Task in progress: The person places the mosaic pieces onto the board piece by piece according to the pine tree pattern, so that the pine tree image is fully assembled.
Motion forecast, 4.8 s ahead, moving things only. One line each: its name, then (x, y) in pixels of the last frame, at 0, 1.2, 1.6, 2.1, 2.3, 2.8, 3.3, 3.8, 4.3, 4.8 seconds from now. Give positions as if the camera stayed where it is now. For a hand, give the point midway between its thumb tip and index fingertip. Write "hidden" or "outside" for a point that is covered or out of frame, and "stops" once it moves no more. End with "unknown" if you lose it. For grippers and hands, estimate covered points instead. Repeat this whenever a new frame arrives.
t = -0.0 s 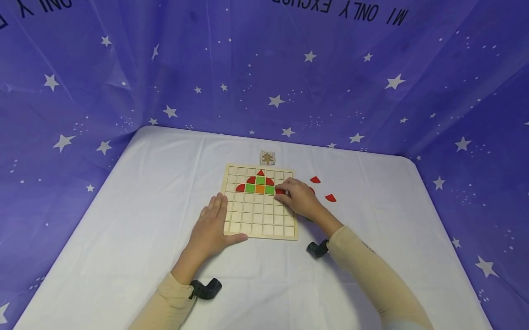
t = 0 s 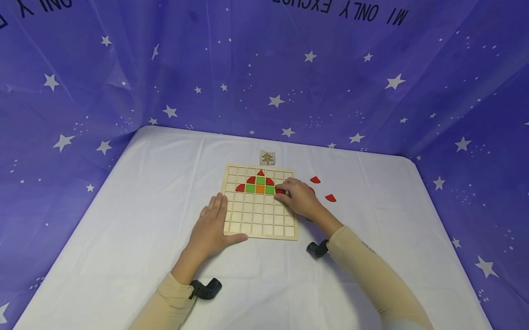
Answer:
right hand: (273, 194) (273, 191) (272, 191) (275, 189) (287, 187) (324, 194) (327, 200) (327, 200) (326, 202) (317, 198)

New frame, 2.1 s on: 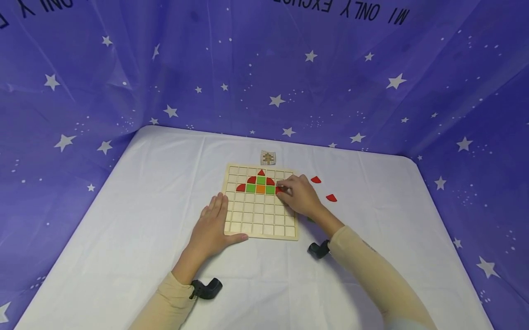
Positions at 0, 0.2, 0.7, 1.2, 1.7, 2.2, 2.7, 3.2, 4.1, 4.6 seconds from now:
red quarter-circle tile: (331, 198) (331, 198) (331, 198) (330, 197) (331, 197) (331, 199) (322, 195) (281, 197) (251, 201) (250, 201)
right hand: (276, 189) (288, 187) (325, 194) (328, 200) (327, 200) (327, 202) (318, 198) (276, 201) (246, 206) (245, 203)

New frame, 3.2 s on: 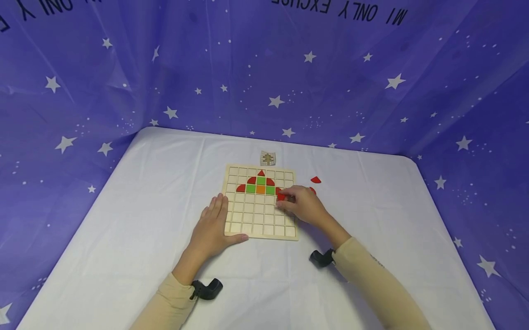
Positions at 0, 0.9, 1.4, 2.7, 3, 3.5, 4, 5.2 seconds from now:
red quarter-circle tile: (281, 197) (251, 201) stops
right hand: (276, 201) (246, 207) (245, 204) (247, 200) (248, 200) (247, 200) (251, 199) (311, 222)

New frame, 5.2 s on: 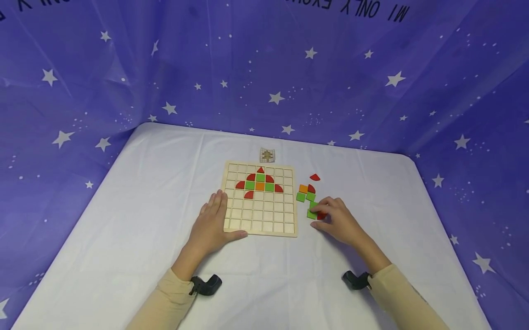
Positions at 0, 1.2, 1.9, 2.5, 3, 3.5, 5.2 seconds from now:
green square tile: (312, 215) (308, 217) (305, 217) (304, 215) (281, 200) (259, 197) (258, 196)
right hand: (310, 220) (305, 221) (301, 220) (300, 219) (279, 202) (255, 198) (255, 196)

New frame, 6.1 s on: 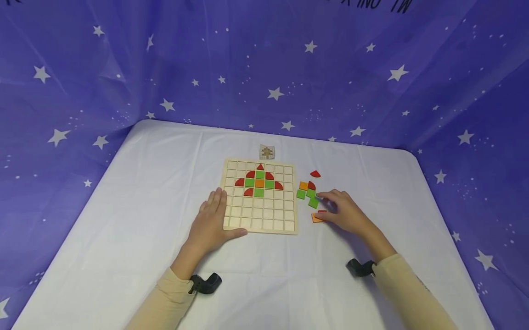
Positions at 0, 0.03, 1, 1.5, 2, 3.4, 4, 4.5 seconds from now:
red quarter-circle tile: (311, 186) (311, 186) (311, 186) (314, 186) (318, 186) (320, 184) (296, 187) (271, 197)
right hand: (314, 205) (315, 206) (310, 187) (313, 186) (317, 187) (316, 185) (292, 189) (265, 198)

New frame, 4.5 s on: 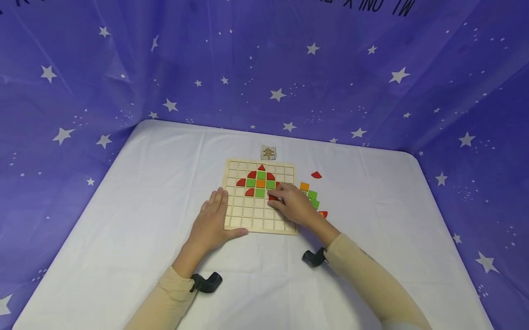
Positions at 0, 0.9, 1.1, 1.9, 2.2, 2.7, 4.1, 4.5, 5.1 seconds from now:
right hand: (266, 198) (264, 196) (264, 195) (265, 195) (268, 193) (311, 208) (321, 179) (315, 178) (317, 181)

